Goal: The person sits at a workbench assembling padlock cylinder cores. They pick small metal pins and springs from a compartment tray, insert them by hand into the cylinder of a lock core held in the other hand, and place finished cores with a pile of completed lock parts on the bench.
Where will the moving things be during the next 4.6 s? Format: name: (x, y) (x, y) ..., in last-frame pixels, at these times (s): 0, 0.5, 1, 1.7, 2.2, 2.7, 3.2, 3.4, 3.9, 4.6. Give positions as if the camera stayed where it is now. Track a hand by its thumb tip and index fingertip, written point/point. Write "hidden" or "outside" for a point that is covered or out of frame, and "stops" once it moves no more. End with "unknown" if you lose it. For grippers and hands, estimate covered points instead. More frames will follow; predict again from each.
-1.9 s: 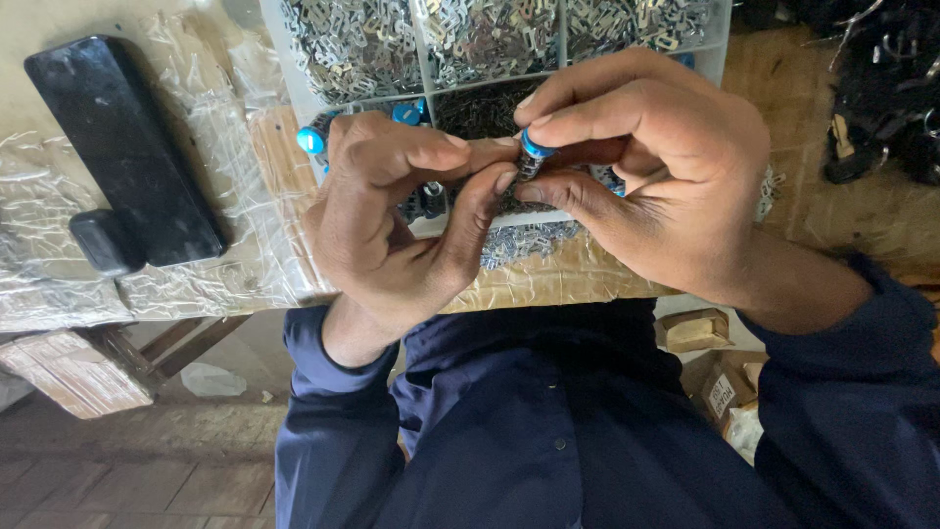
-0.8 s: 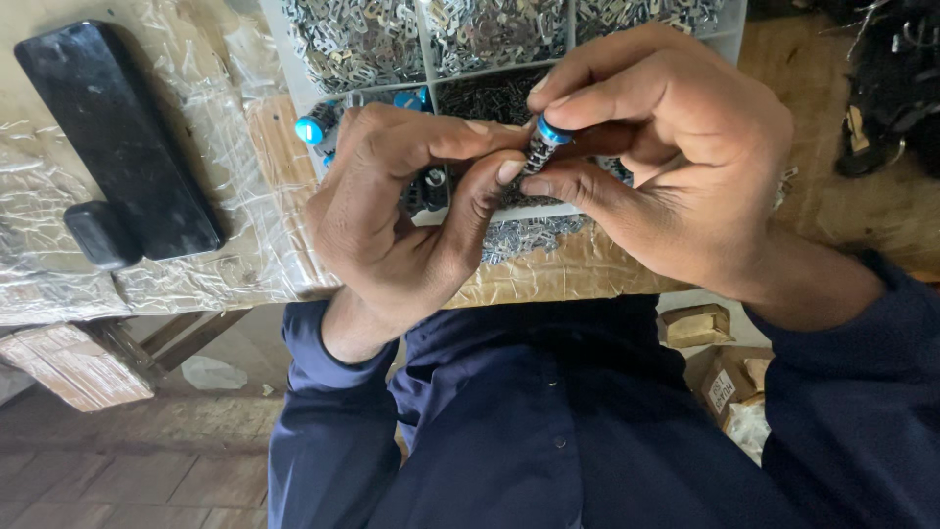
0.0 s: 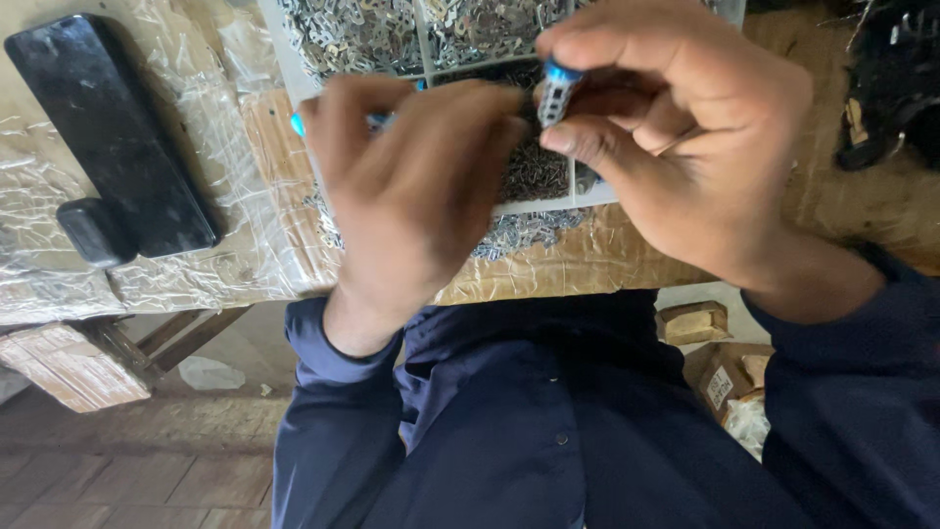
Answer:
blue-capped lock core: (557, 91) (550, 114) (546, 151) (542, 158) (544, 122) (558, 92) (549, 142) (552, 143) (540, 157) (797, 248)
left hand: (512, 111)/(502, 92) (505, 125)/(490, 118) (520, 157)/(486, 129) (522, 154)/(488, 134) (522, 129)/(501, 98) (523, 119)/(519, 87) (509, 164)/(448, 124) (511, 168)/(450, 136) (536, 217)/(449, 141) outside
right hand: (548, 119)/(566, 58) (549, 137)/(565, 75) (519, 172)/(565, 118) (516, 182)/(555, 133) (535, 147)/(552, 83) (563, 127)/(584, 58) (541, 172)/(580, 112) (538, 172)/(575, 118) (556, 174)/(564, 111) (752, 275)/(805, 234)

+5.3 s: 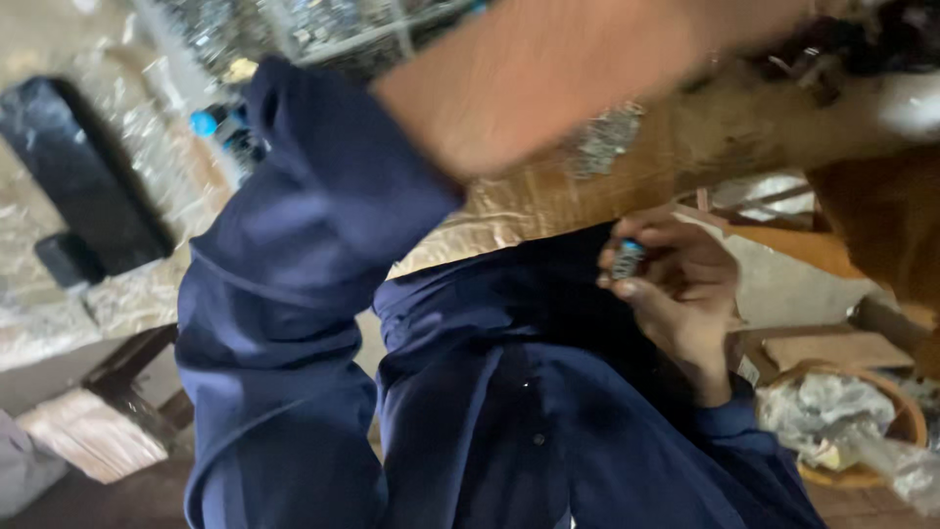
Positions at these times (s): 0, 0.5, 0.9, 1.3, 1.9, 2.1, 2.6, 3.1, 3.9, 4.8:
blue-capped lock core: (626, 260) (595, 274) (569, 270) (554, 272) (774, 162) (706, 140) (750, 205) (682, 259) (539, 304) (456, 364)
black-headed keys on a ring: hidden hidden (275, 289) (440, 238) (689, 161) (649, 168) (654, 162) stops
right hand: (624, 288)/(649, 245) (592, 297)/(613, 253) (565, 293)/(580, 248) (554, 297)/(564, 246) (749, 189)/(825, 139) (699, 172)/(748, 118) (738, 232)/(781, 177) (667, 288)/(706, 218) (540, 336)/(546, 276) (471, 376)/(448, 338)

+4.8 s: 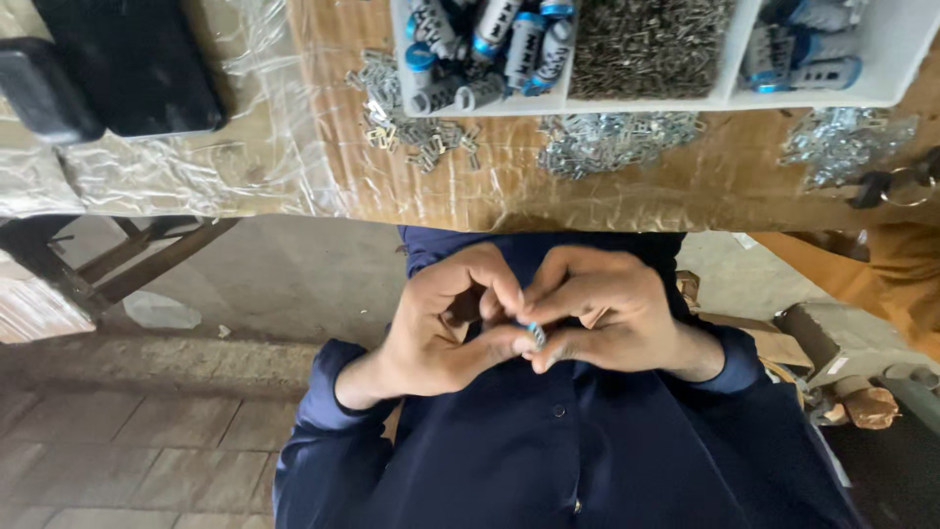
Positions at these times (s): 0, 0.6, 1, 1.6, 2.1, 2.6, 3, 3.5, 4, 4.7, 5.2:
blue-capped lock core: (535, 334) (590, 278) (570, 279) (586, 294) (599, 298) (629, 285) (581, 309) (626, 295) (597, 290) (686, 290) (596, 302)
left hand: (530, 334)/(515, 296) (540, 286)/(531, 285) (566, 286)/(565, 275) (528, 221)/(485, 150) (457, 238)/(473, 225) (594, 292)/(603, 293) (575, 326)/(584, 312) (534, 237)/(558, 221) (567, 307)/(597, 302) (627, 229)/(631, 218) (578, 329)/(598, 321)
right hand: (546, 349)/(535, 304) (588, 308)/(599, 247) (567, 310)/(578, 260) (585, 321)/(595, 270) (593, 326)/(608, 277) (621, 314)/(641, 257) (585, 336)/(582, 290) (617, 319)/(635, 263) (596, 324)/(602, 273) (674, 317)/(702, 270) (599, 330)/(603, 281)

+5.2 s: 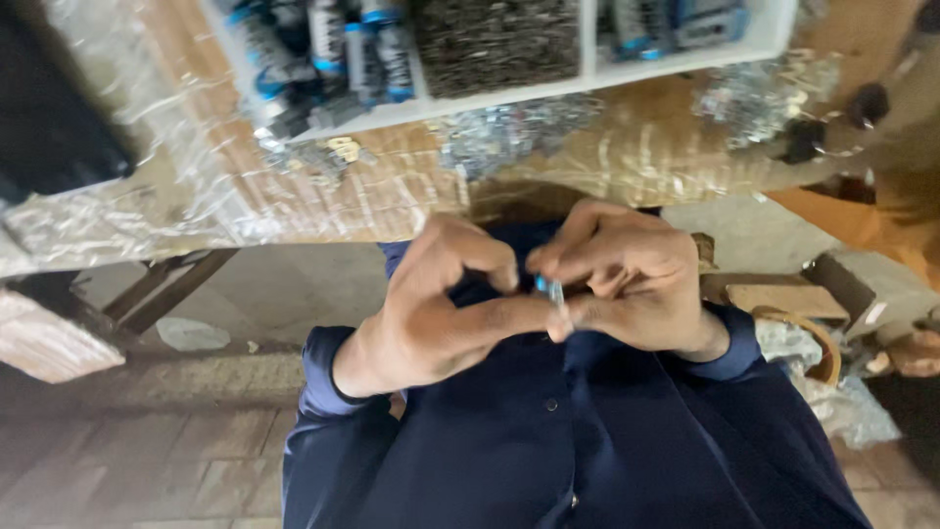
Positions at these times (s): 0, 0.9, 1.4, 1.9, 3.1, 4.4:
blue-capped lock core: (551, 291) (582, 263) (565, 311) (907, 243) hidden hidden
black-headed keys on a ring: (837, 129) (837, 129) (837, 129) (876, 106) hidden hidden
left hand: (533, 321)/(544, 313) (494, 270)/(486, 267) (573, 337)/(582, 298) (796, 141)/(832, 93) (411, 111)/(383, 67) (512, 9)/outside
right hand: (559, 319)/(553, 269) (582, 293)/(588, 234) (578, 344)/(566, 292) (911, 254)/(917, 233) (612, 180)/(626, 137) outside

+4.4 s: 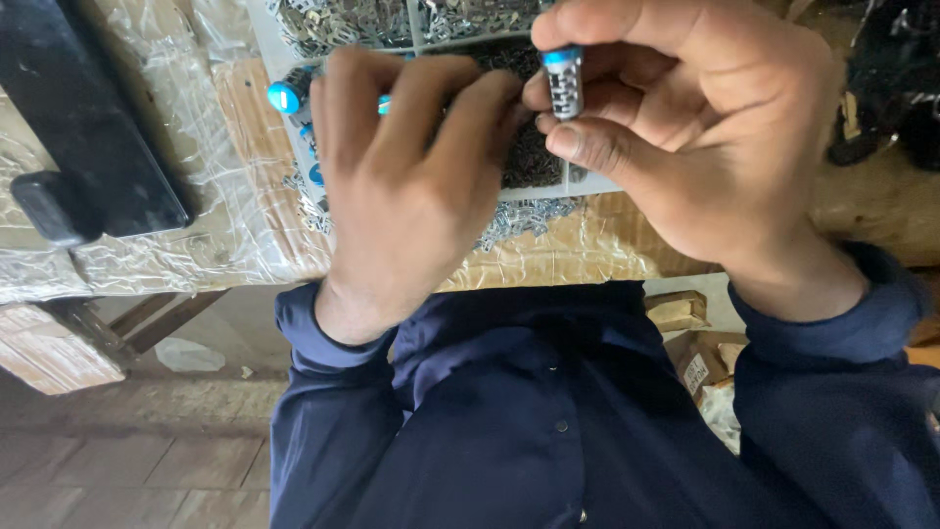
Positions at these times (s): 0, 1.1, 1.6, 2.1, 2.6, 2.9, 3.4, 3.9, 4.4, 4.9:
blue-capped lock core: (562, 82) (545, 136) (542, 135) (542, 134) (541, 133) (509, 215) (541, 107) (552, 109) (550, 125) (542, 123)
left hand: (512, 125)/(500, 91) (499, 140)/(471, 117) (511, 145)/(471, 157) (507, 152)/(458, 151) (509, 157)/(431, 149) (509, 218)/(438, 177) (504, 120)/(479, 88) (534, 143)/(510, 116) (510, 148)/(479, 125) (525, 131)/(490, 119)
right hand: (566, 123)/(574, 44) (547, 151)/(570, 94) (547, 152)/(559, 109) (548, 152)/(561, 102) (535, 157)/(552, 107) (515, 221)/(514, 177) (542, 159)/(539, 79) (549, 137)/(581, 66) (546, 149)/(579, 87) (551, 140)/(566, 101)

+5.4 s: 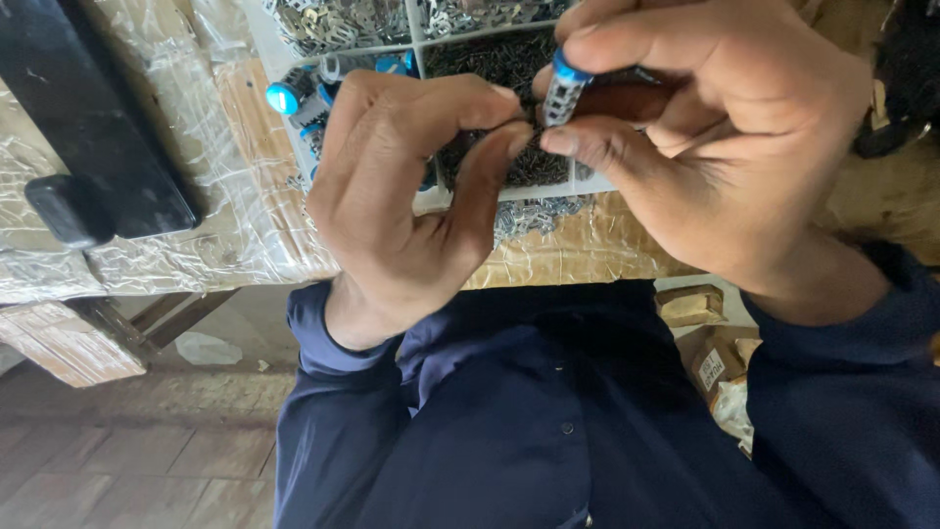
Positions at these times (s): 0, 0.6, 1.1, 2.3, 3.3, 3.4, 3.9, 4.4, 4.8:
blue-capped lock core: (564, 90) (569, 87) (545, 144) (563, 94) (552, 127) (542, 129) (565, 88) (557, 131) (569, 82)
left hand: (524, 115)/(498, 97) (519, 108)/(516, 79) (510, 157)/(445, 121) (506, 108)/(498, 82) (528, 155)/(466, 146) (532, 152)/(467, 136) (515, 105)/(484, 86) (514, 153)/(447, 126) (502, 109)/(496, 103)
right hand: (573, 121)/(596, 51) (569, 117)/(602, 42) (529, 165)/(569, 110) (569, 118)/(596, 53) (539, 157)/(573, 99) (543, 160)/(562, 110) (566, 112)/(596, 41) (547, 158)/(588, 102) (553, 120)/(601, 36)

